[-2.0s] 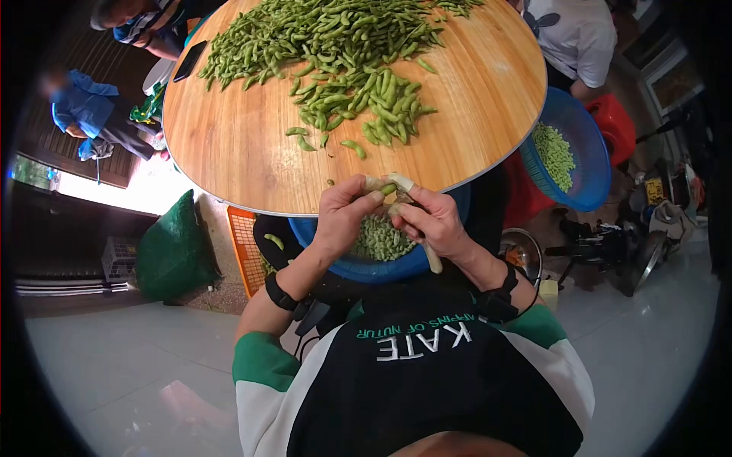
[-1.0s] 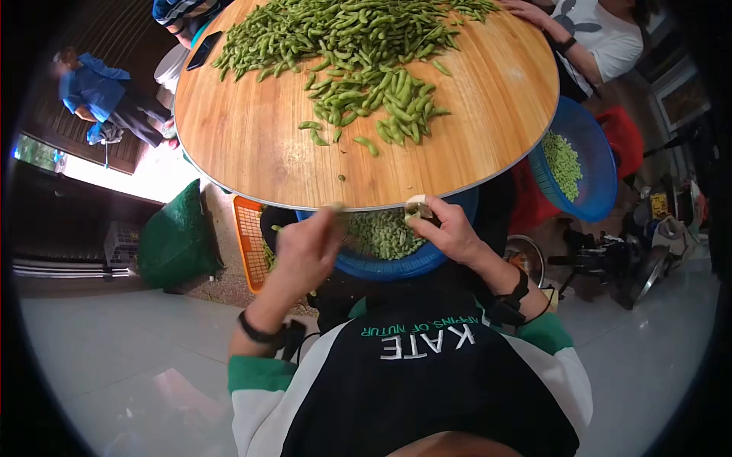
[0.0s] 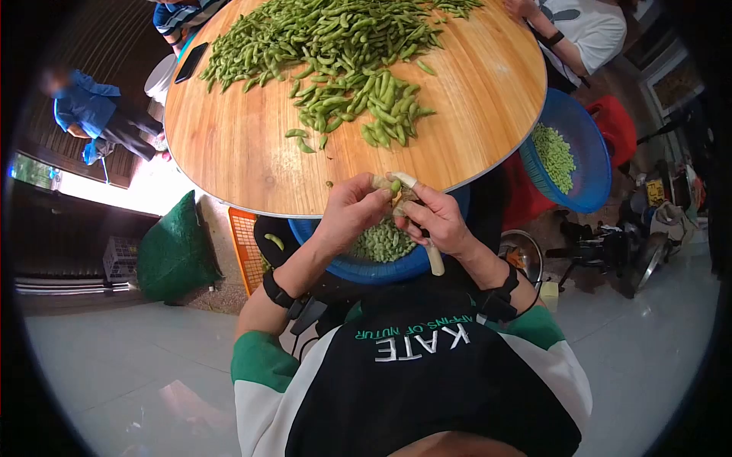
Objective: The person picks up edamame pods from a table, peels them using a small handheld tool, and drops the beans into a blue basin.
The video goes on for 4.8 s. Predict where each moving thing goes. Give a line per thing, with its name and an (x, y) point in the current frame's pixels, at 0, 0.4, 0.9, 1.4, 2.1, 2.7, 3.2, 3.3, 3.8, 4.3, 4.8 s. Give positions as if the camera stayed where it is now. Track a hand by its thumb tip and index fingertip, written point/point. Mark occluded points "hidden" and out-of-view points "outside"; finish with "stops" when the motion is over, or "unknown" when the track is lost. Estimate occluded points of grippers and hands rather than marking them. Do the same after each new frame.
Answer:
small peeling knife with pale handle: (428, 242) (423, 242) (416, 210) (429, 247) (427, 248) (416, 219) (408, 206) (403, 187) (386, 223) (422, 241) (414, 229)
green edamame pod: (395, 187) (389, 190) (393, 196) (390, 195) (390, 203) (397, 212) (346, 184) (341, 189) hidden hidden hidden
green edamame pod: (296, 133) (296, 133) (296, 133) (296, 133) (296, 133) (296, 133) (296, 133) (296, 133) (296, 133) (289, 126) (374, 194)
left hand: (386, 191)/(389, 195) (380, 190)/(386, 191) (384, 190)/(392, 188) (387, 204)/(390, 189) (383, 209)/(385, 205) (387, 209)/(393, 212) (334, 183)/(339, 174) (338, 196)/(341, 188) (269, 190)/(274, 176) (288, 136)/(289, 129) (369, 200)/(371, 190)
right hand: (409, 208)/(392, 181) (403, 211)/(388, 183) (405, 213)/(395, 186) (409, 213)/(393, 202) (404, 220)/(385, 197) (403, 226)/(393, 200) (396, 215)/(395, 196) (390, 193)/(391, 175) (390, 230)/(385, 220) (393, 214)/(381, 198) (389, 197)/(391, 196)

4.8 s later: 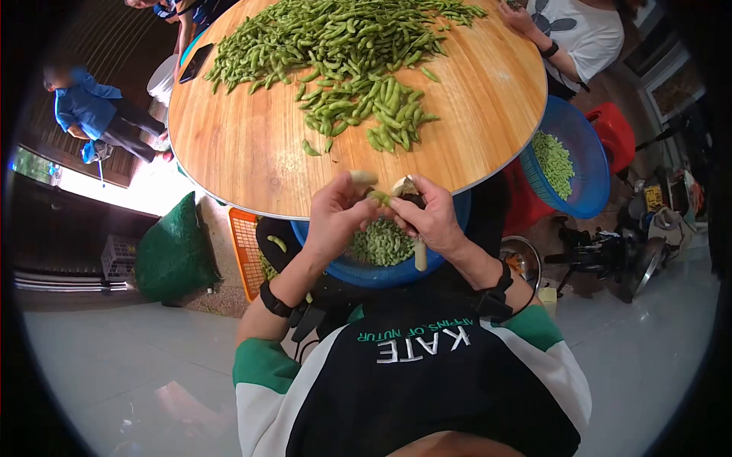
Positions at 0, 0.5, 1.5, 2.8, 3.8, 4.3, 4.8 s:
small peeling knife with pale handle: (419, 232) (430, 231) (428, 244) (419, 216) (405, 241) (417, 229) (420, 247)
green edamame pod: (380, 198) (369, 187) (391, 207) (391, 211) (287, 246) hidden hidden
green edamame pod: (310, 150) (310, 150) (310, 150) (310, 150) (310, 150) (307, 147) (385, 196)
left hand: (376, 203)/(377, 194) (370, 189)/(370, 181) (374, 204)/(380, 199) (384, 220)/(387, 217) (281, 253)/(288, 243) (305, 149)/(310, 140) (375, 202)/(377, 197)
right hand: (395, 201)/(396, 200) (417, 197)/(403, 173) (406, 221)/(385, 201) (401, 216)/(409, 195) (400, 244)/(397, 232) (403, 228)/(395, 210) (402, 213)/(383, 195)

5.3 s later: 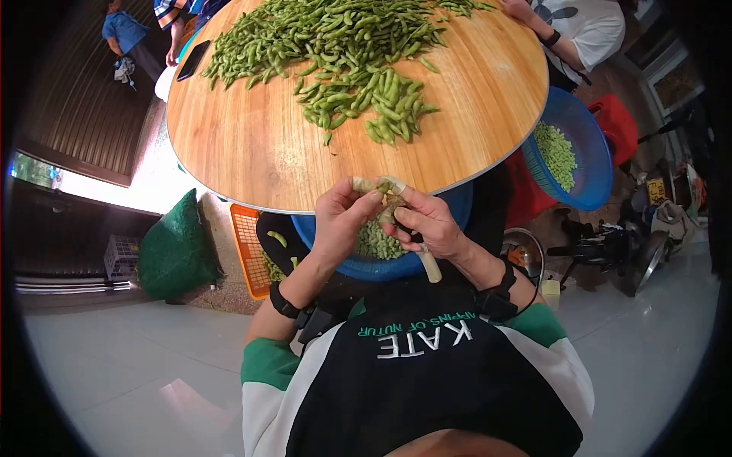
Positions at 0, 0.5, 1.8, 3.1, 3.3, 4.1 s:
green edamame pod: (385, 192) (390, 206) (377, 192) (383, 194) (385, 197) (354, 200)
left hand: (376, 194)/(376, 190) (376, 202)/(382, 203) (370, 195)/(374, 191) (377, 200)/(374, 199) (371, 192)/(376, 199) (350, 202)/(345, 185)
right hand: (400, 211)/(381, 185) (406, 222)/(382, 202) (395, 213)/(378, 191) (403, 209)/(382, 192) (404, 211)/(385, 199) (376, 214)/(372, 214)

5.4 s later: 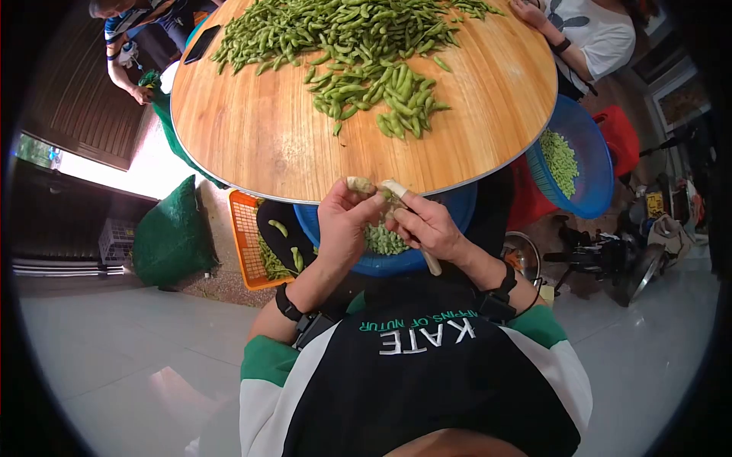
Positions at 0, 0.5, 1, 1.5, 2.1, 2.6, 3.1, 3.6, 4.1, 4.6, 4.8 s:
small peeling knife with pale handle: (422, 247) (426, 247) (422, 230) (417, 213) (409, 221) (438, 214) (439, 227) (433, 236) (436, 238) (432, 230) (428, 233)
green edamame pod: (387, 200) (388, 204) (390, 212) (397, 211) (336, 236) hidden hidden hidden hidden hidden hidden
green edamame pod: hidden hidden hidden hidden hidden hidden (392, 161) (398, 181) (404, 188) (401, 203) (398, 202)
left hand: (378, 197)/(369, 186) (383, 200)/(371, 185) (385, 203)/(384, 189) (388, 212)/(387, 193) (326, 244)/(329, 237) (390, 127)/(381, 114) (385, 168)/(386, 162) (392, 193)/(394, 191) (392, 193)/(397, 198) (392, 202)/(395, 209) (392, 203)/(386, 205)
right hand: (401, 216)/(385, 187) (407, 218)/(389, 193) (402, 218)/(389, 196) (403, 221)/(399, 201) (406, 224)/(403, 215) (420, 212)/(414, 188) (425, 187)/(408, 167) (415, 202)/(393, 181) (418, 203)/(400, 194) (414, 196)/(408, 201) (408, 197)/(405, 201)

